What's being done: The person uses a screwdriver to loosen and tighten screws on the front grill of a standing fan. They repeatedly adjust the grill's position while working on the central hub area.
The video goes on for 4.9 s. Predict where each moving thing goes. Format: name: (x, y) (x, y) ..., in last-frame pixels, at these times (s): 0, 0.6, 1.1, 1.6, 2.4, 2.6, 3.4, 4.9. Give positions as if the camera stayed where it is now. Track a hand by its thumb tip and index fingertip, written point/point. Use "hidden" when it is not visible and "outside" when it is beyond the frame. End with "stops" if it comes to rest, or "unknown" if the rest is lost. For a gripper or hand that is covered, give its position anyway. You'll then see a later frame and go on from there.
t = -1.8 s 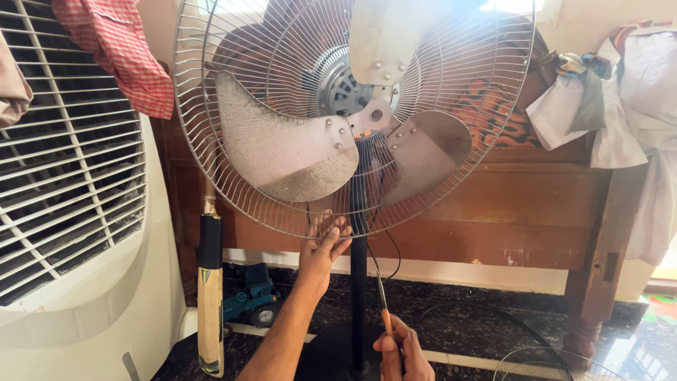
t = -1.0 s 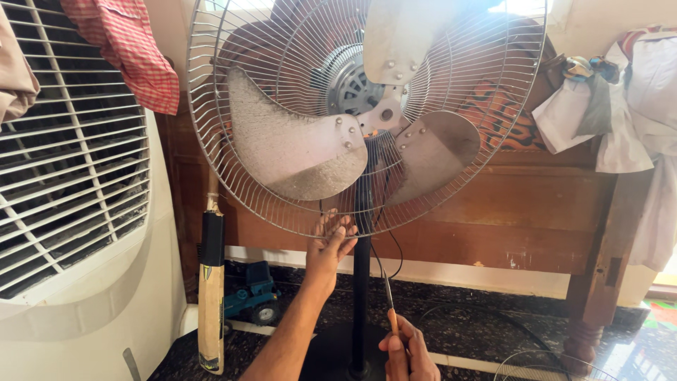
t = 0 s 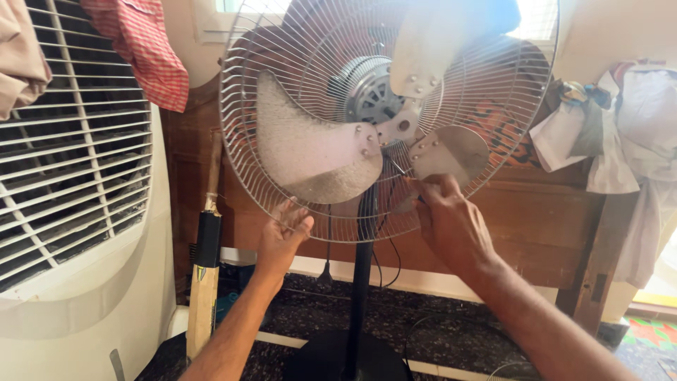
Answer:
blue-handled screwdriver: (416, 188) (420, 175) (422, 180) (405, 169) (398, 168) (398, 170) (398, 169) (408, 176)
left hand: (310, 221)/(294, 202) (278, 193)/(269, 160) (269, 183)/(261, 155) (263, 186)/(254, 155) (264, 190)/(254, 157) (264, 189)/(253, 156) (264, 190)/(252, 155) (404, 163)/(411, 184)
right hand: (418, 201)/(413, 179) (423, 189)/(425, 174) (423, 191)/(428, 178) (422, 191)/(409, 170) (415, 191)/(398, 158) (414, 192)/(397, 160) (413, 191)/(402, 163) (417, 205)/(433, 185)

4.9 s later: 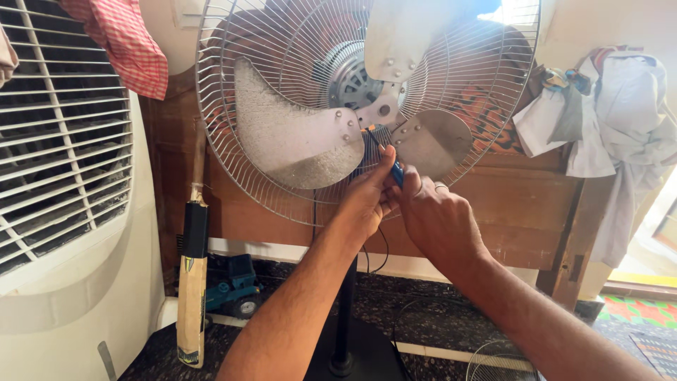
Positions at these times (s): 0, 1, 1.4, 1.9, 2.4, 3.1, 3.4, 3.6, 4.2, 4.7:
blue-handled screwdriver: (391, 163) (396, 164) (392, 160) (394, 171) (399, 183) (447, 163) (475, 145) (484, 138) (503, 113) (497, 107)
standing fan with wire grill: (372, 116) (372, 116) (372, 116) (372, 116) (372, 116) (369, 117) (366, 121) (368, 118) (359, 121) (336, 117)
left hand: (388, 151)/(395, 171) (393, 156)/(404, 165) (387, 149)/(404, 159) (384, 156)/(397, 150) (386, 168)/(410, 176) (368, 232)/(343, 216) (365, 228)/(346, 216) (362, 232)/(354, 220) (363, 238)/(357, 230) (356, 247)/(357, 237)
right hand: (400, 192)/(415, 172) (396, 188)/(415, 168) (407, 191)/(395, 170) (410, 199)/(389, 181) (405, 194)/(401, 171) (456, 173)/(482, 155) (491, 157)/(525, 149) (500, 148)/(534, 141) (520, 144)/(556, 120) (506, 126)/(550, 111)

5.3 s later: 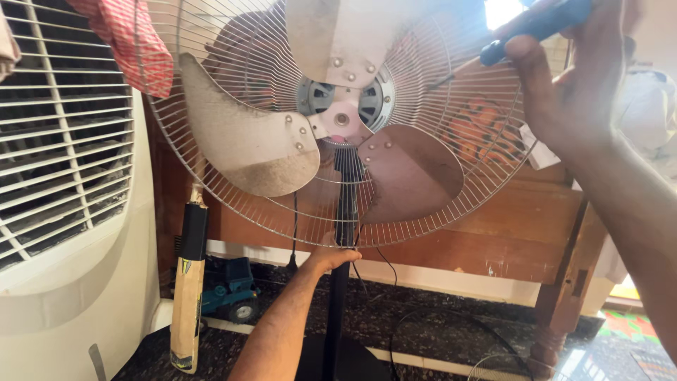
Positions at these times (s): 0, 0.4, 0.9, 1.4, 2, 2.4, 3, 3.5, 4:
blue-handled screwdriver: (502, 48) (507, 58) (509, 60) (515, 61) (509, 78) (509, 80) (485, 80) (435, 144) (444, 148)
right hand: (518, 52)/(552, 13) (526, 6)/(528, 4) outside/(523, 4) outside/(527, 2) (530, 21)/outside (533, 7)/outside (460, 89)/(492, 57) (421, 149)/(459, 133) (416, 169)/(438, 153)

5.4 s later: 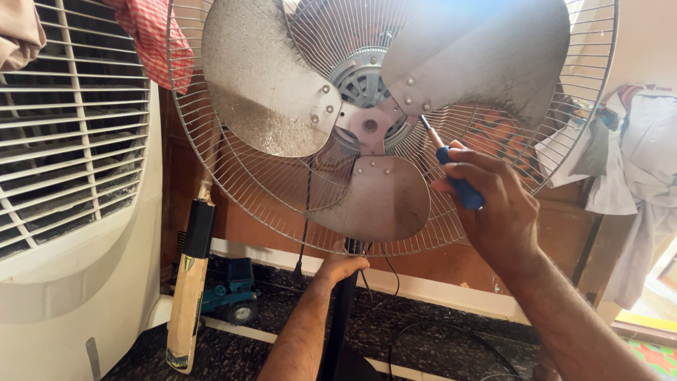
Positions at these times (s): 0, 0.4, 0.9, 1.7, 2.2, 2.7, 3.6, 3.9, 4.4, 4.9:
blue-handled screwdriver: (449, 161) (444, 163) (440, 164) (435, 152) (442, 152) (441, 141) (450, 147) (451, 159) (445, 164) (455, 164)
left hand: (366, 265)/(364, 258) (364, 265)/(362, 256) (365, 265)/(363, 255) (364, 263)/(361, 248) (364, 264)/(361, 249) (354, 297)/(343, 285) (454, 146)/(474, 144) (456, 151)/(478, 165) (445, 141)/(452, 160) (445, 140)/(464, 151)
right hand: (435, 181)/(454, 163) (425, 187)/(467, 172) (424, 185)/(463, 177) (425, 164)/(446, 154) (448, 181)/(455, 153) (428, 157)/(457, 151) (447, 161)/(478, 111) (474, 218)/(513, 193) (461, 206)/(474, 198) (476, 203)/(489, 194)

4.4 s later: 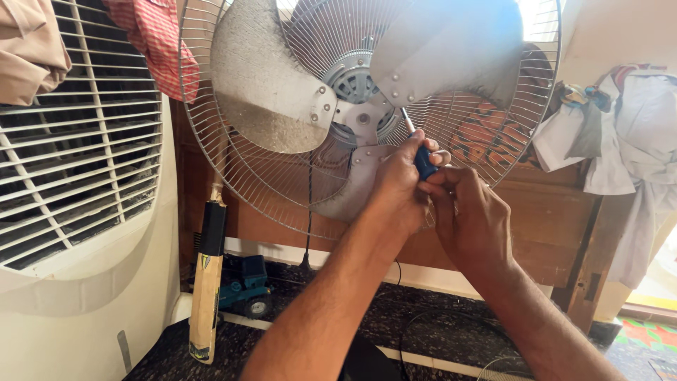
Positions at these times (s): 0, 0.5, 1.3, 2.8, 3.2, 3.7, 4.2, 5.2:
blue-handled screwdriver: (419, 150) (428, 149) (411, 147) (303, 45) (344, 63) hidden hidden hidden
standing fan with wire grill: (362, 125) (362, 125) (349, 124) (368, 121) (376, 122) (378, 121) (377, 121) (371, 118)
left hand: (420, 129)/(427, 147) (421, 130)/(438, 138) (435, 146)/(426, 159) (325, 51)/(305, 36) (350, 64)/(340, 33) (356, 65)/(360, 38) (358, 69)/(364, 37) (367, 62)/(356, 80)
right hand: (431, 185)/(441, 177) (445, 182)/(454, 173) (536, 40)/(536, 28) (553, 49)/(548, 30) (549, 45)/(534, 46) (555, 49)/(529, 49) (557, 56)/(536, 48) (555, 46)/(546, 33)

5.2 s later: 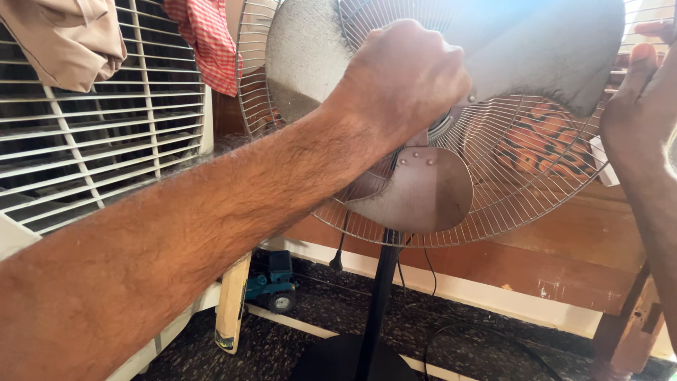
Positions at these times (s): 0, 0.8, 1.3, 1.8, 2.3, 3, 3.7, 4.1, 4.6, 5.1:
left hand: (428, 69)/(415, 89) (411, 62)/(405, 62) (414, 48)/(403, 65) (415, 59)/(407, 72) (418, 61)/(413, 70) (412, 70)/(410, 74) (397, 74)/(392, 82) (401, 71)/(383, 84) (393, 73)/(387, 81) (386, 80)/(377, 91)
right hand: (644, 55)/(632, 40) (637, 63)/(619, 50) (640, 62)/(614, 52) (631, 59)/(612, 52) (628, 64)/(604, 63) (635, 60)/(610, 60) (637, 50)/(627, 45) (632, 53)/(623, 49) (631, 56)/(619, 56) (623, 57)/(612, 59)

